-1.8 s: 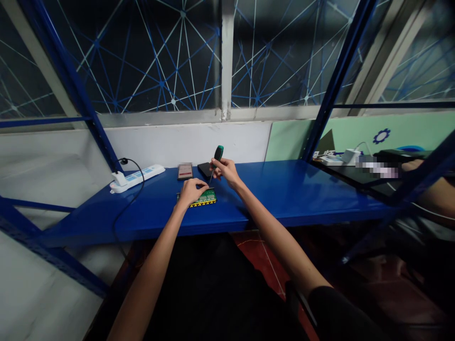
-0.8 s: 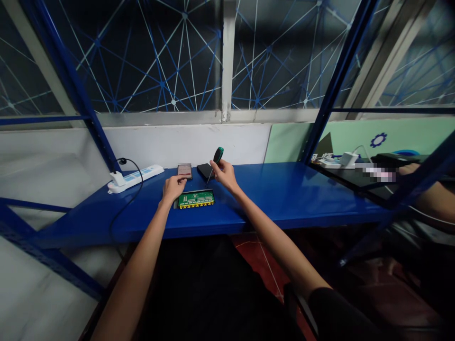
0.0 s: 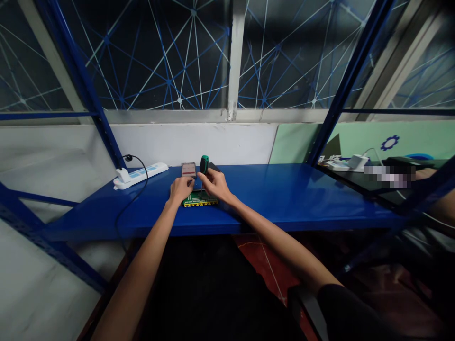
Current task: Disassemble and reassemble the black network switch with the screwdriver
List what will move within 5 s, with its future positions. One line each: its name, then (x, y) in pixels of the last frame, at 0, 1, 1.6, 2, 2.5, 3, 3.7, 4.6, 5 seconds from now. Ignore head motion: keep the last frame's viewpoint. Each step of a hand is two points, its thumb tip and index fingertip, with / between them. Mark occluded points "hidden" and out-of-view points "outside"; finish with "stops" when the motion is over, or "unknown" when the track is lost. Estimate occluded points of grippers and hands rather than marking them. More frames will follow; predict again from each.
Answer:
left hand: (193, 182)/(194, 182) (200, 192)/(203, 189) (201, 194)/(202, 193) (201, 194)/(203, 192) (201, 194)/(201, 191) (201, 194)/(200, 191) (200, 194)/(196, 191) (202, 196)/(202, 193) (201, 195)/(202, 193)
right hand: (199, 174)/(206, 181) (199, 178)/(202, 181) (197, 180)/(197, 185) (193, 177)/(196, 184) stops

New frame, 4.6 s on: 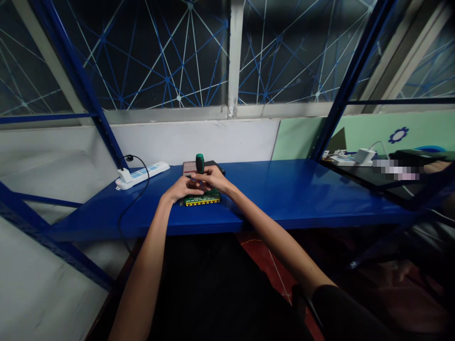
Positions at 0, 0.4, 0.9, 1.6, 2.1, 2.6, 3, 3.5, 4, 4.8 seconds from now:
green and black screwdriver: (200, 168) (200, 168) (201, 167) (215, 160) (216, 161) (207, 160) (195, 165) (193, 166) stops
left hand: (204, 194)/(204, 191) (203, 194)/(204, 192) (203, 192)/(203, 190) (202, 186)/(201, 185) (198, 182)/(198, 182) (194, 178)/(196, 175) (190, 184)/(193, 186) (188, 190)/(191, 191) stops
right hand: (193, 176)/(198, 183) (192, 176)/(196, 180) (192, 175)/(195, 178) (205, 156)/(205, 161) (206, 157)/(206, 162) (195, 157)/(198, 166) (185, 163)/(191, 178) (183, 167)/(189, 179) stops

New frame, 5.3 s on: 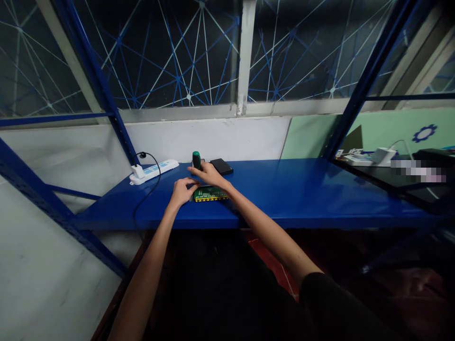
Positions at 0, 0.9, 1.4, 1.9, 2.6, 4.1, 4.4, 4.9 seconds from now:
right hand: (189, 168)/(197, 174) (191, 170)/(201, 175) (192, 167)/(202, 173) (194, 161)/(205, 167) (199, 159)/(200, 151) (194, 164)/(196, 163) (193, 166)/(198, 165) (190, 169)/(196, 168)

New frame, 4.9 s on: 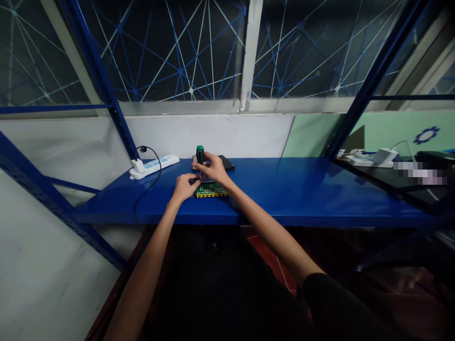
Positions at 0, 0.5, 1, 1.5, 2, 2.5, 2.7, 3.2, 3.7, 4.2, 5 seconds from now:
green and black screwdriver: (200, 159) (202, 158) (201, 159) (199, 160) (201, 158) (203, 158) (202, 159) (201, 159) (201, 159) (203, 158) (242, 154)
right hand: (192, 164)/(198, 163) (194, 161)/(199, 162) (195, 161)/(201, 163) (195, 160)/(200, 162) (197, 157)/(201, 160) (197, 158)/(199, 160) (197, 159)/(199, 161) (193, 164)/(196, 163) (194, 163)/(195, 163) (197, 159)/(198, 160) (231, 151)/(237, 145)

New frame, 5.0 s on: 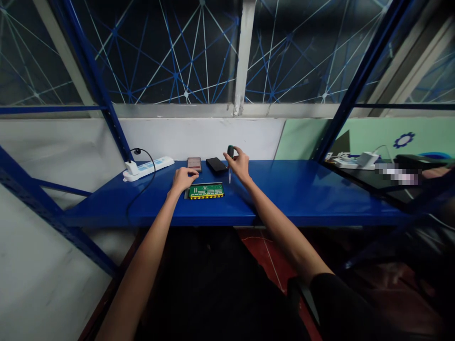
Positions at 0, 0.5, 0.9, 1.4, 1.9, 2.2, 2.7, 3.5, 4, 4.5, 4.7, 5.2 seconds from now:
green and black screwdriver: (230, 158) (234, 176) (263, 186) stops
green circuit board with yellow ports: (206, 191) (206, 191) (206, 191) (206, 192) (208, 189) (210, 183) (211, 179) (205, 172) (205, 170) (210, 173) (209, 172) (206, 171)
left hand: (197, 177)/(198, 176) (188, 189)/(191, 179) (195, 203)/(195, 185) (195, 200)/(195, 185) (197, 196)/(198, 176) (198, 191)/(197, 169) (199, 186)/(199, 171) (192, 175)/(190, 173) (195, 177)/(192, 171) (201, 180)/(195, 166) (200, 179)/(193, 165) (197, 178)/(191, 166)
right hand: (225, 154)/(231, 149) (229, 177)/(234, 175) (231, 171)/(237, 167) (217, 202)/(227, 192) (219, 195)/(226, 184) (221, 190)/(227, 177) (222, 186)/(228, 174) (221, 166)/(229, 176) (222, 169)/(230, 177) stops

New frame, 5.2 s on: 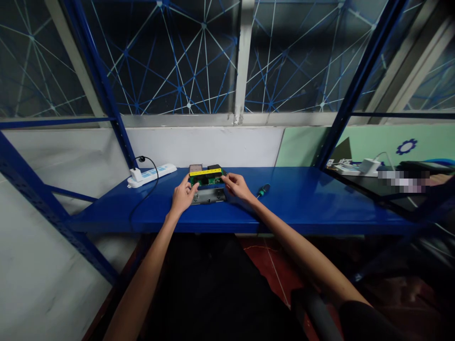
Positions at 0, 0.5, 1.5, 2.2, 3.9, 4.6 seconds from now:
green and black screwdriver: (262, 191) (262, 191) (262, 191) (262, 191) (262, 191) (254, 177)
green circuit board with yellow ports: (206, 177) (206, 177) (207, 181) (209, 194) stops
left hand: (198, 184)/(192, 173) (196, 183)/(193, 171) (200, 190)/(187, 171) (204, 200)/(200, 189) (206, 204)/(199, 183) (207, 204)/(198, 183)
right hand: (222, 176)/(230, 186) (221, 177)/(226, 186) (220, 188)/(223, 178) (221, 199)/(223, 189) (255, 174)/(264, 175) (258, 169)/(259, 171)

